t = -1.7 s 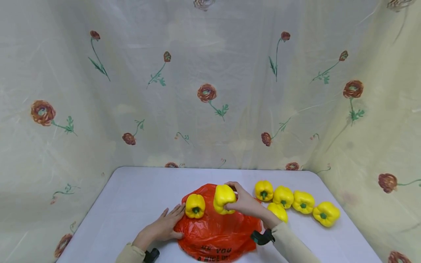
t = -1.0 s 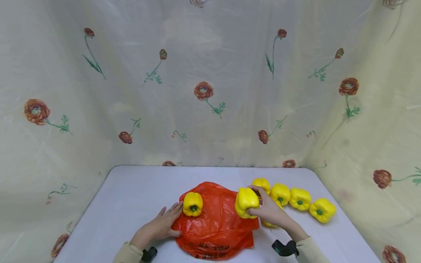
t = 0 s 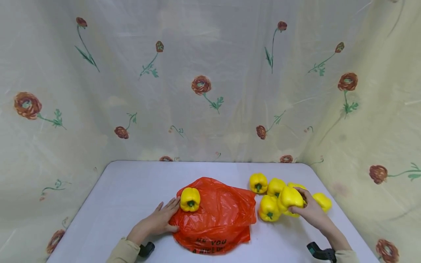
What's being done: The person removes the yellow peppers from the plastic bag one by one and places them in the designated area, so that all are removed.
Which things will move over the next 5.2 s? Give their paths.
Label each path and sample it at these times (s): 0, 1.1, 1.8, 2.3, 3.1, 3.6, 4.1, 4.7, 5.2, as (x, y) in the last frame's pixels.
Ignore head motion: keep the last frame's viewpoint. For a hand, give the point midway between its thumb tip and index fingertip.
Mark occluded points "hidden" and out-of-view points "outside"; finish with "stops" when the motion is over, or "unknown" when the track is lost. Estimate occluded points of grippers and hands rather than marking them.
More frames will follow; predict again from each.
yellow bell pepper: (290, 201) (291, 214) stops
right hand: (290, 194) (290, 203) (291, 201) (290, 196) (269, 180) (244, 173) (223, 173) (205, 178) (197, 183)

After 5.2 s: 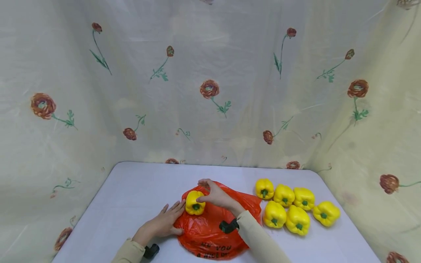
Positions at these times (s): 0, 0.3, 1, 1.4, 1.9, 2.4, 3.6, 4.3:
yellow bell pepper: (195, 202) (195, 203) (195, 203) (196, 203) (197, 202) (208, 204) (292, 211) (326, 219)
right hand: (203, 186) (201, 190) (201, 195) (202, 196) (203, 194) (213, 196) (291, 201) (326, 207)

